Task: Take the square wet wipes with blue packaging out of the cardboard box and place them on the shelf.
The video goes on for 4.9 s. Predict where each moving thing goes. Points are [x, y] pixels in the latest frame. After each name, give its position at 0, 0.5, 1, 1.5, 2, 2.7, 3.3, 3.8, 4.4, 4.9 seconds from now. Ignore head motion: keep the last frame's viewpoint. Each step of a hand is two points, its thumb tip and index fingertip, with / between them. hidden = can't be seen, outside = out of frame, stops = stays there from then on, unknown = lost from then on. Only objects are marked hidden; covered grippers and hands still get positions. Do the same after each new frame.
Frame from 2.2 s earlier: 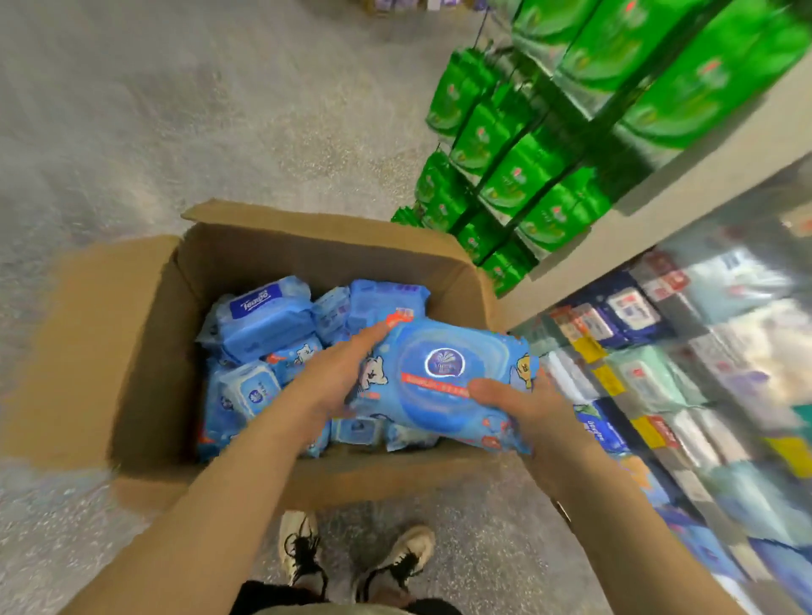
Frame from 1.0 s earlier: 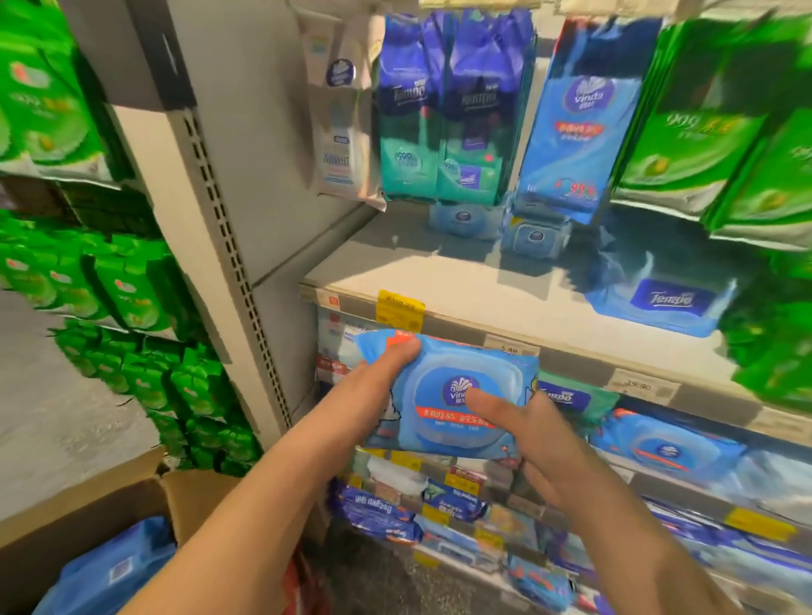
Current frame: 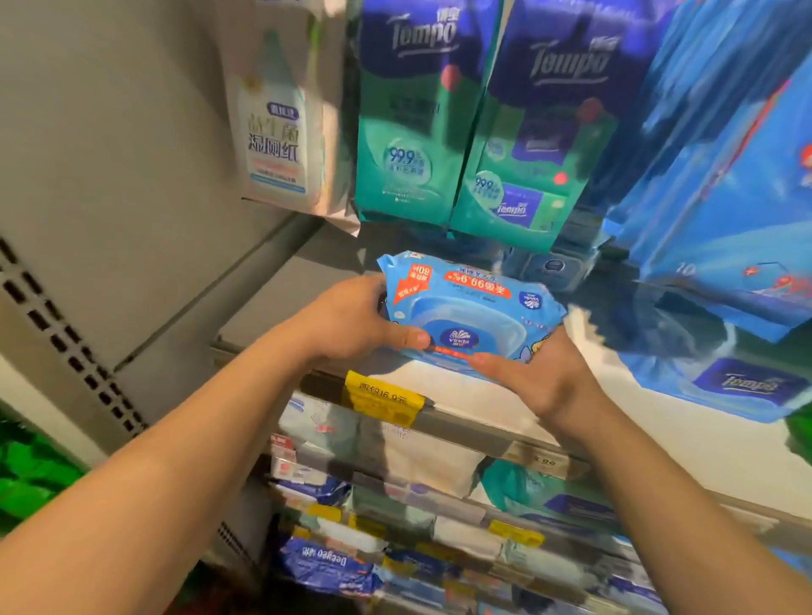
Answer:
blue Vinda wipes pack with cartoon print: [467, 317] [461, 266] [456, 251] stops
left hand: [429, 344]/[421, 312] [431, 266]/[400, 251] [432, 261]/[420, 242] [432, 265]/[419, 261] [427, 287]/[379, 265] outside unknown
right hand: [469, 362]/[479, 316] [463, 290]/[493, 281] [464, 285]/[475, 264] [474, 288]/[487, 277] [459, 317]/[459, 294] outside unknown

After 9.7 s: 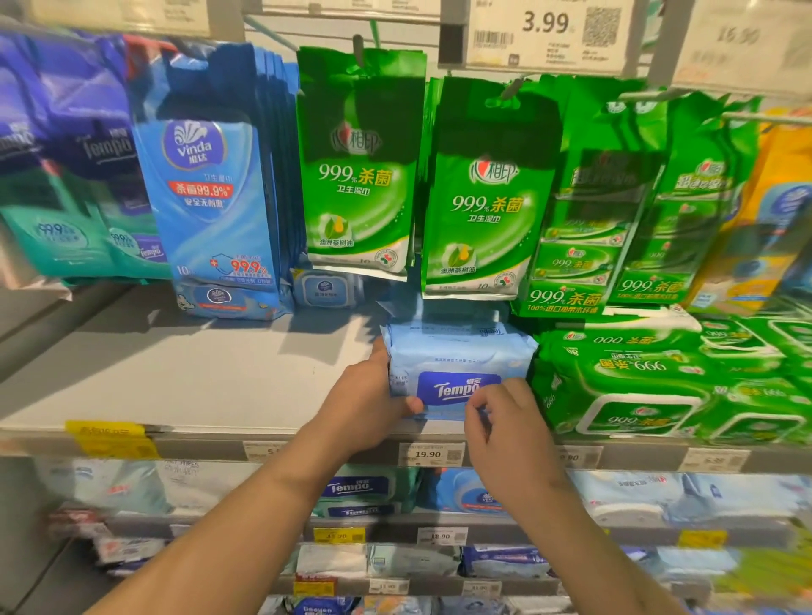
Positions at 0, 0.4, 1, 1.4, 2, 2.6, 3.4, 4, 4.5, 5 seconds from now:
left hand: [414, 403]/[397, 342] [417, 409]/[365, 352] outside unknown
right hand: [470, 407]/[470, 409] [468, 423]/[466, 420] outside/[248, 524] unknown

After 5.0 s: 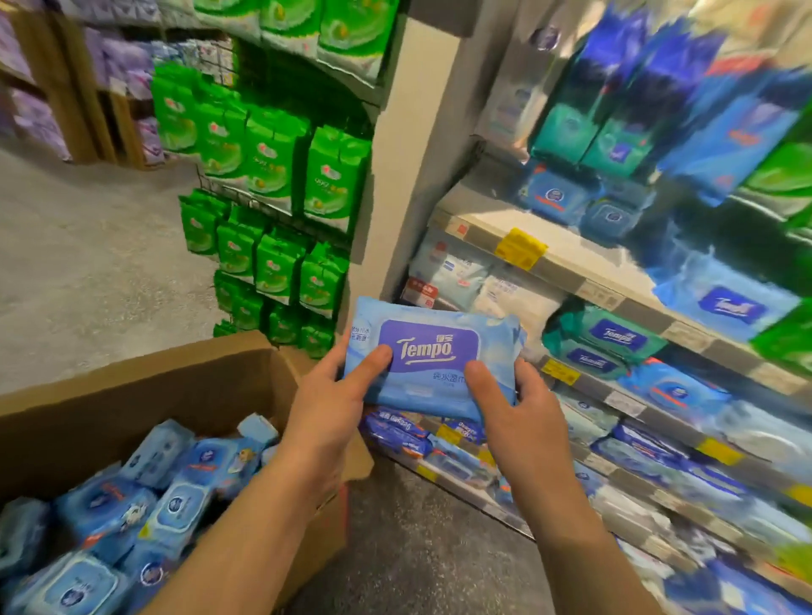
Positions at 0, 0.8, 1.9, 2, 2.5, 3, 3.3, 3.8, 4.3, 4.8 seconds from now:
light blue Tempo wipes pack: [431, 359] [741, 387] [720, 270] [720, 271] [717, 274] [721, 275] [722, 263] stops
left hand: [384, 351]/[381, 337] [758, 366]/[728, 328] [748, 250]/[751, 233] [751, 260]/[749, 239] [724, 266]/[725, 248] [736, 267]/[737, 247] [752, 282]/[743, 240] [704, 347]/[670, 310] [572, 478]/[485, 434] outside
right hand: [473, 362]/[474, 361] outside [780, 279]/[810, 260] [785, 277]/[807, 264] [804, 273]/[797, 270] [796, 291]/outside [798, 299]/outside [727, 340]/[697, 324] [600, 449]/[542, 412] [362, 607]/[330, 534]

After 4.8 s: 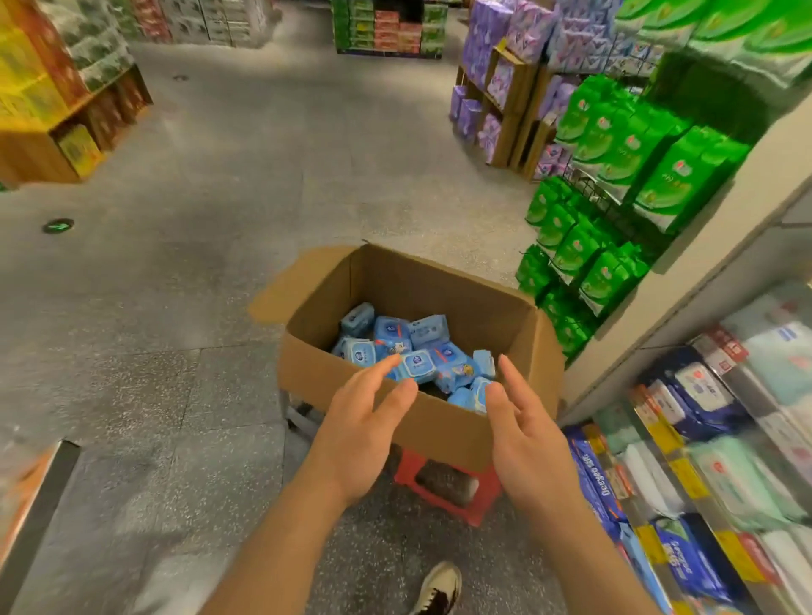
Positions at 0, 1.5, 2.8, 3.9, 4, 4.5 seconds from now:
blue Vinda wipes pack with cartoon print: [452, 364] [452, 364] [474, 334] outside outside outside
left hand: [411, 378]/[407, 351] [426, 295]/[421, 315] [426, 293]/[429, 298] outside/[809, 367] outside outside
right hand: [494, 381]/[502, 349] [455, 353]/[455, 360] [472, 329]/[480, 336] outside outside outside

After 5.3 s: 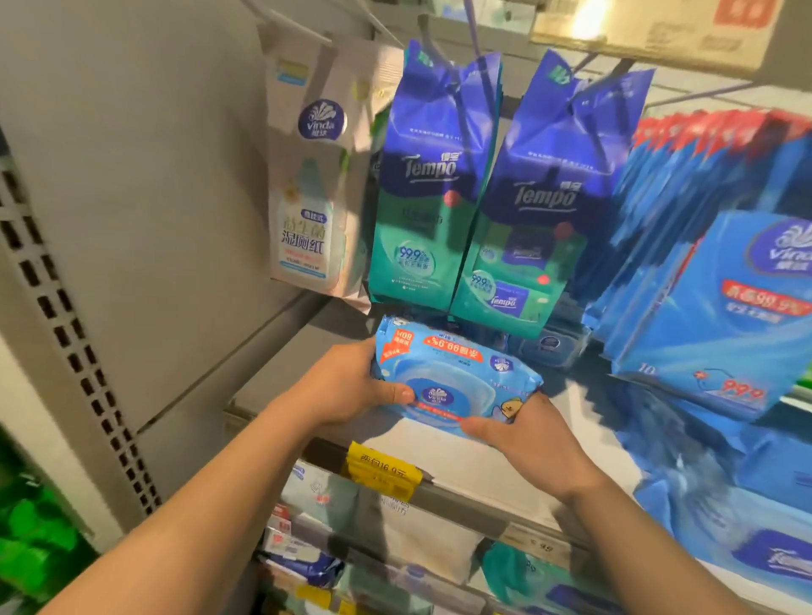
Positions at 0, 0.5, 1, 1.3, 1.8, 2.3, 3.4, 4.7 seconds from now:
blue Vinda wipes pack with cartoon print: [450, 380] [445, 357] [442, 355] [446, 358] [446, 358] [446, 358] hidden hidden
left hand: [413, 395]/[403, 367] [416, 353]/[400, 348] [411, 361]/[375, 337] [386, 373]/[348, 338] outside/[309, 523] unknown
right hand: [462, 424]/[465, 385] [465, 386]/[485, 366] [486, 396]/[493, 386] [489, 404]/[490, 392] outside/[451, 549] outside outside outside

